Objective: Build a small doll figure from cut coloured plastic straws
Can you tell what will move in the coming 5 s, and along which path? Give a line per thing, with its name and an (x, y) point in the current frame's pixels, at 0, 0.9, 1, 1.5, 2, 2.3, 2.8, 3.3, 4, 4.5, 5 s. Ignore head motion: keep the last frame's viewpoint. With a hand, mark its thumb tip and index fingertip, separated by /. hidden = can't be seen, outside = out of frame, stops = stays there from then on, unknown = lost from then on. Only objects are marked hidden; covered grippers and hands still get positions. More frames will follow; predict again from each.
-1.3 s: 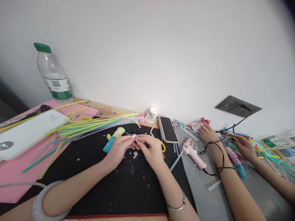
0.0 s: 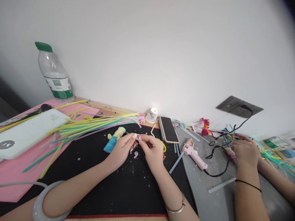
left hand: (137, 134)/(135, 145) (137, 133)/(134, 144) (139, 135)/(137, 144) (139, 136)/(133, 147) (138, 139)/(141, 144) (138, 141)/(143, 144) (138, 141)/(142, 144) (138, 140)/(142, 145) (138, 140)/(142, 145) (137, 139)/(139, 144) (141, 141)/(137, 148)
right hand: (139, 139)/(138, 139) (144, 135)/(141, 145) (143, 135)/(141, 148) (138, 139)/(143, 151) (142, 137)/(145, 144) (143, 140)/(146, 144) (142, 138)/(147, 146) (146, 135)/(146, 145) (143, 135)/(144, 147) (141, 136)/(143, 148) (142, 137)/(146, 146)

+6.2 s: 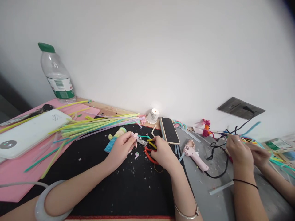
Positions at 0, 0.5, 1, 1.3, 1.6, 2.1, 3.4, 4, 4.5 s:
red and yellow handled scissors: (149, 147) (150, 140) (167, 138) (168, 139) (166, 139) (164, 140) stops
small pale pink straw piece: (136, 136) (132, 133) (142, 145) (142, 145) (142, 146) (141, 146) (142, 145) (140, 144) (140, 144)
left hand: (138, 133)/(135, 143) (134, 131)/(131, 141) (145, 143)/(141, 152) (145, 144)/(142, 152) (145, 143)/(142, 152) (144, 143)/(142, 151) (146, 143)/(145, 151) (144, 142)/(140, 152) (144, 141)/(141, 152)
right hand: (155, 150)/(152, 142) (154, 146)/(154, 143) (153, 130)/(148, 128) (154, 128)/(151, 123) (158, 129)/(153, 127) (152, 131)/(149, 126) (159, 131)/(157, 142) stops

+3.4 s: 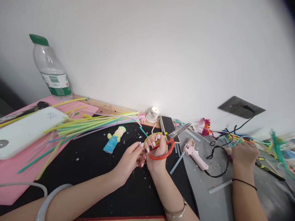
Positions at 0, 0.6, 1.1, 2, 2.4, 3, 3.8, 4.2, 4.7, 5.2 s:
red and yellow handled scissors: (166, 141) (165, 140) (164, 140) (163, 140) (166, 138) (144, 136) (150, 134) (148, 135) (152, 133) (150, 133)
small pale pink straw piece: (142, 145) (141, 144) (140, 144) (139, 143) (141, 142) (136, 135) stops
left hand: (146, 143)/(145, 151) (144, 142)/(140, 151) (144, 141)/(141, 151) (144, 140)/(141, 150) (144, 140)/(142, 150) (139, 134)/(134, 142) (140, 134)/(140, 137) (140, 134)/(136, 139) (139, 131)/(135, 138) (139, 132)/(136, 138)
right hand: (160, 131)/(158, 142) (159, 131)/(156, 143) (160, 132)/(155, 142) (158, 132)/(154, 143) (156, 132)/(154, 141) (145, 143)/(147, 139) (143, 140)/(147, 136) (142, 141)/(146, 136) (146, 138)/(150, 135) (144, 139)/(149, 135)

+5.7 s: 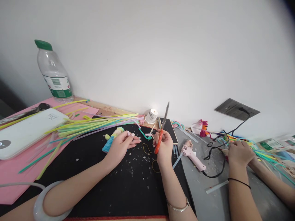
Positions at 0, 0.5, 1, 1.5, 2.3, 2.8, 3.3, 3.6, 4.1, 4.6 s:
red and yellow handled scissors: (161, 132) (148, 135) (162, 131) (166, 131) (146, 135) stops
right hand: (154, 132)/(156, 132) (141, 140)/(146, 136) (154, 132)/(155, 132) (160, 131)/(161, 134) (142, 141)/(146, 136) (143, 141)/(146, 136) stops

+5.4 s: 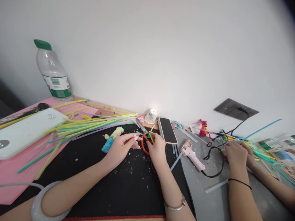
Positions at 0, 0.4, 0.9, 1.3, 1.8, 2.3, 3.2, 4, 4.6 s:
pink hot glue gun: (191, 154) (191, 154) (191, 154) (191, 154) (190, 152) (189, 151) (168, 145) (158, 152) (157, 153)
small pale pink straw piece: (136, 138) (135, 137) (133, 132) (146, 169) (142, 153) (134, 148) stops
left hand: (139, 136)/(141, 135) (139, 135)/(141, 139) (131, 131)/(131, 141) (146, 167)/(136, 174) (143, 151)/(143, 154) (136, 148)/(131, 149) (136, 148)/(135, 149) (137, 148)/(134, 153) (135, 149)/(133, 154)
right hand: (150, 141)/(149, 133) (149, 140)/(149, 133) (152, 144)/(146, 134) (167, 138)/(163, 138) (193, 152)/(197, 145) (190, 158)/(193, 152) (166, 150)/(164, 152) (156, 159)/(155, 151) (155, 159)/(156, 161)

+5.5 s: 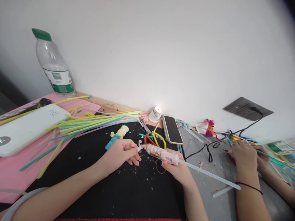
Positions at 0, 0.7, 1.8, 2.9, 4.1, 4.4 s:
right hand: (161, 161)/(164, 163) (161, 162)/(158, 159) (161, 161)/(162, 162) (161, 160)/(163, 156) (161, 161)/(163, 151) (161, 161)/(161, 163)

